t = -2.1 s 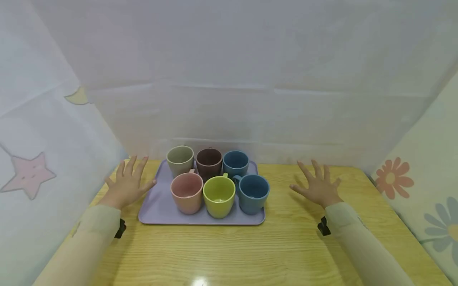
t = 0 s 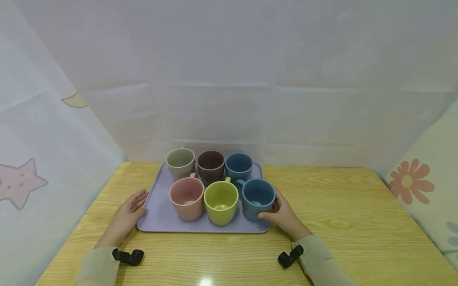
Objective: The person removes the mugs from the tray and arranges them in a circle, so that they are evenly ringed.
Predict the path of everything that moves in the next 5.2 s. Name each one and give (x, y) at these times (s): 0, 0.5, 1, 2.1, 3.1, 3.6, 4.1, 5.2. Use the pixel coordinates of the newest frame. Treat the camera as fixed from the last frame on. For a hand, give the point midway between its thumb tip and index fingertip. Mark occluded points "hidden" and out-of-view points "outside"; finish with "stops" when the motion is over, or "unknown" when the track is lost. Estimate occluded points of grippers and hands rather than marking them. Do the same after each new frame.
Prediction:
blue mug: (258, 199) (258, 199) (259, 199) (299, 185) (322, 176) (330, 174) stops
right hand: (254, 198) (255, 198) (255, 199) (297, 183) (319, 174) (327, 171) (330, 171) (332, 175)

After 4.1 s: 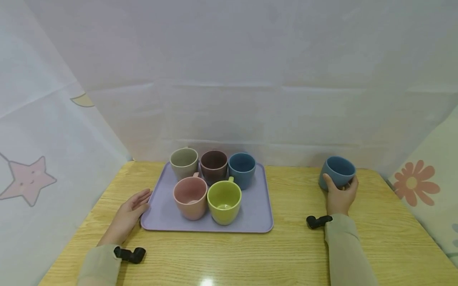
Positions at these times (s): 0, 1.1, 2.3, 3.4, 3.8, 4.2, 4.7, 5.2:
yellow-green mug: (224, 202) (224, 202) (224, 202) (224, 202) (225, 203) (227, 204) (239, 193) (265, 176)
right hand: (333, 171) (335, 176) (242, 188) (222, 200) (222, 202) (224, 201) (237, 191) (265, 175)

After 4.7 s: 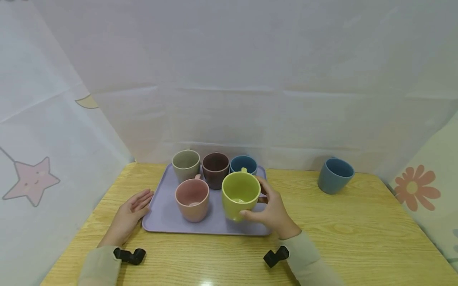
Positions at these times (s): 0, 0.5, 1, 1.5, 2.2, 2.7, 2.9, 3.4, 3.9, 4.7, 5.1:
yellow-green mug: (240, 195) (267, 179) (285, 175) (296, 176) (300, 179) (305, 180) (306, 180) (309, 182) (311, 181) stops
right hand: (239, 194) (266, 177) (283, 173) (294, 173) (298, 176) (304, 177) (304, 177) (307, 182) (313, 181) (320, 180) (325, 173)

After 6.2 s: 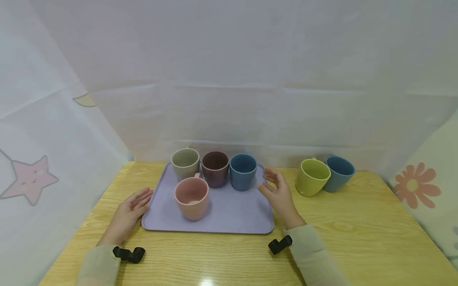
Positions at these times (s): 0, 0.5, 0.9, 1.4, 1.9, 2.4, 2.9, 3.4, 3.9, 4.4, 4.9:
blue mug: (243, 172) (243, 172) (243, 171) (244, 172) (245, 173) (255, 179) (272, 187) (290, 194) (299, 201) (302, 202) (306, 203)
right hand: (256, 176) (243, 172) (240, 167) (239, 165) (240, 167) (252, 172) (268, 179) (287, 187) (296, 194) (300, 195) (304, 196)

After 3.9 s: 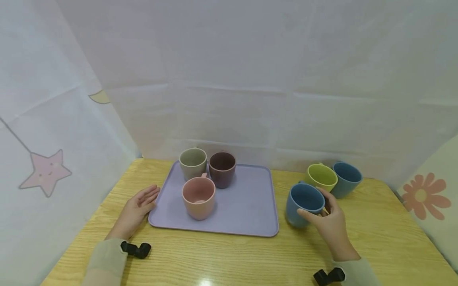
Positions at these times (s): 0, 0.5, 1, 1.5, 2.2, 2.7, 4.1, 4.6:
blue mug: (305, 205) (308, 206) (312, 207) stops
right hand: (302, 197) (306, 199) (310, 200) (314, 202) (314, 202) (334, 194) (229, 169) (221, 163)

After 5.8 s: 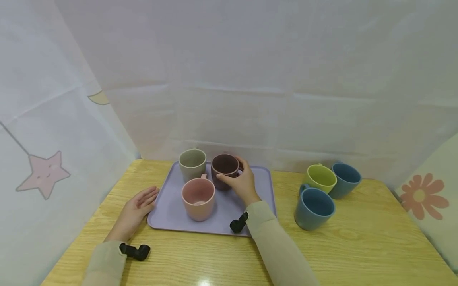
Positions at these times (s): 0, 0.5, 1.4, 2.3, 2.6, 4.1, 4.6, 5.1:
dark brown mug: (225, 172) (229, 177) (256, 180) (296, 165) (315, 163) (378, 182) (378, 191) (378, 200)
right hand: (221, 165) (224, 170) (252, 173) (297, 160) (317, 158) (382, 173) unknown

